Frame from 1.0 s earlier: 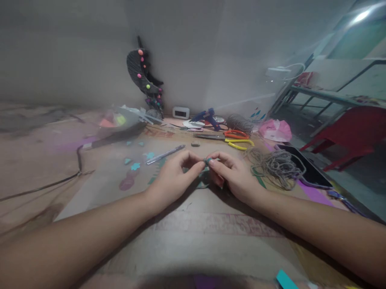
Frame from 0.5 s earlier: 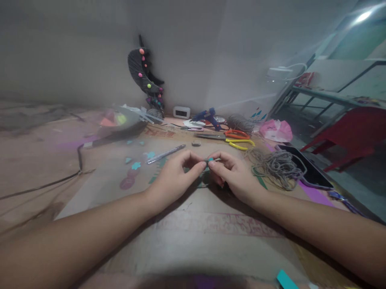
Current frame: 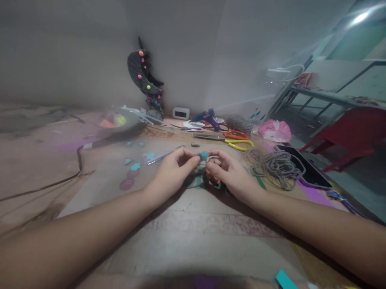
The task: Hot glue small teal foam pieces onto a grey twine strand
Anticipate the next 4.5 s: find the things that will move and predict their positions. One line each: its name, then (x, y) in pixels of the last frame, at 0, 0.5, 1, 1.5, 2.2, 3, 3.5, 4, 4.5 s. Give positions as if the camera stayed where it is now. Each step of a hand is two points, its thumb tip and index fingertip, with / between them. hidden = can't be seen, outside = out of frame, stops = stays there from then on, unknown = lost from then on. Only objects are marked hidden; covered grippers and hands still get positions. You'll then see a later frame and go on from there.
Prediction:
left hand: (201, 158)/(198, 162) (204, 160)/(204, 158) (203, 160)/(200, 166) (201, 156)/(206, 154) (199, 160)/(201, 159) (193, 158)/(196, 157) (204, 167)/(203, 161) (200, 161)/(203, 160) (203, 161)/(208, 157)
right hand: (205, 161)/(203, 157) (204, 162)/(206, 165) (202, 163)/(205, 167) (207, 158)/(209, 163) stops

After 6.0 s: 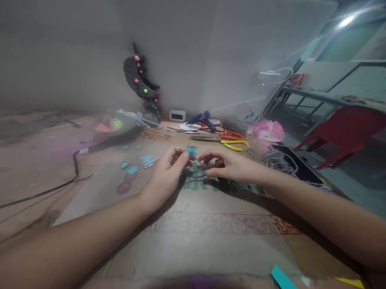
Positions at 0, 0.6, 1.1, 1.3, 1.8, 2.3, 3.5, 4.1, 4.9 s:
grey twine strand with teal foam pieces: (192, 153) (154, 96) (151, 88) (157, 95) (201, 162) (201, 164) (200, 165) (203, 164) (203, 162)
left hand: (190, 153)/(189, 157) (150, 90)/(143, 110) (147, 83)/(133, 102) (154, 95)/(150, 109) (199, 157)/(196, 161) (197, 164)/(195, 162) (194, 163)/(198, 163) (201, 170)/(201, 175) (200, 167)/(202, 168)
right hand: (204, 175)/(198, 164) (233, 170)/(231, 169) (280, 128)/(269, 128) (284, 114)/(294, 127) (205, 161)/(199, 157) (205, 160)/(205, 168) (205, 161)/(205, 168) (206, 158)/(207, 166) (206, 157)/(206, 165)

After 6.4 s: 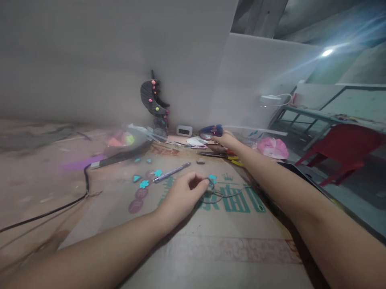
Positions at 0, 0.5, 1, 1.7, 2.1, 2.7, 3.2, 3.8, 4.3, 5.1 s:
blue hot glue gun: (213, 131) (253, 156) (246, 185) stops
right hand: (211, 138)/(212, 137) (236, 163)/(234, 165) (235, 192)/(237, 192) (233, 194)/(242, 194) (231, 194)/(243, 194) (232, 194)/(244, 194) (232, 191)/(245, 193) stops

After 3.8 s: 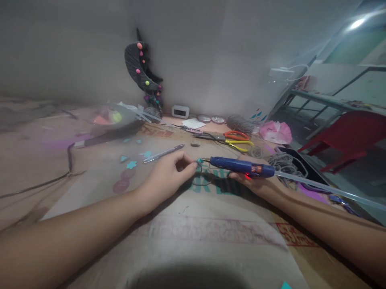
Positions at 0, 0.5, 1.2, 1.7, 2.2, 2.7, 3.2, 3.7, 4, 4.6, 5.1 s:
blue hot glue gun: (240, 167) (240, 167) (239, 167) (270, 138) (224, 122) (208, 116) stops
right hand: (225, 173)/(239, 175) (226, 173)/(239, 176) (225, 173)/(237, 175) (248, 145)/(239, 154) unknown

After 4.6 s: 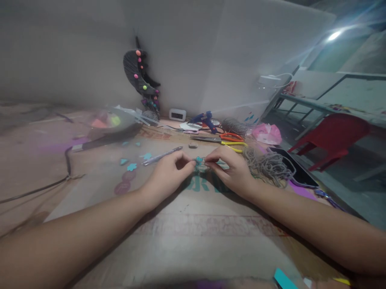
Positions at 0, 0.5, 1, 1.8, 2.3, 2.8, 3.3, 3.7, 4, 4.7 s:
left hand: (195, 163)/(193, 168) (197, 164)/(194, 169) (199, 166)/(197, 171) (202, 166)/(202, 166) (201, 164)/(200, 167) (202, 165)/(201, 169) (203, 165)/(199, 168) (204, 165)/(198, 168) (203, 166)/(199, 169) (203, 161)/(196, 163)
right hand: (207, 163)/(206, 162) (207, 162)/(206, 165) (207, 160)/(206, 166) (203, 162)/(203, 168) (205, 163)/(201, 159) (201, 163)/(203, 165) (203, 163)/(203, 166) (200, 165)/(203, 165) (201, 164)/(203, 166) (214, 149)/(212, 152)

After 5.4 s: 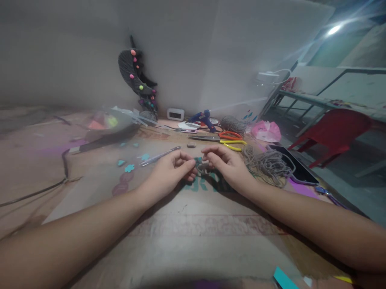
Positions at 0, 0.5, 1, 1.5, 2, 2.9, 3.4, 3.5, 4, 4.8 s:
grey twine strand with teal foam pieces: (199, 165) (198, 164) (198, 166) (198, 165) (203, 157) (201, 160) (200, 161) (200, 161) (199, 162) (199, 164)
left hand: (199, 161)/(194, 163) (198, 158)/(198, 161) (197, 161)/(192, 169) (186, 149)/(190, 158) (188, 157)/(186, 153) (190, 157)/(188, 153) (187, 158)/(187, 152) (185, 157)/(186, 151) (190, 158)/(193, 154) (196, 166)/(194, 169)
right hand: (208, 155)/(203, 156) (201, 163)/(200, 165) (199, 166)/(199, 169) (201, 164)/(201, 168) (205, 154)/(206, 160) (203, 159)/(204, 164) (202, 160)/(204, 165) (202, 160)/(203, 165) (202, 160)/(203, 165) (213, 150)/(205, 151)

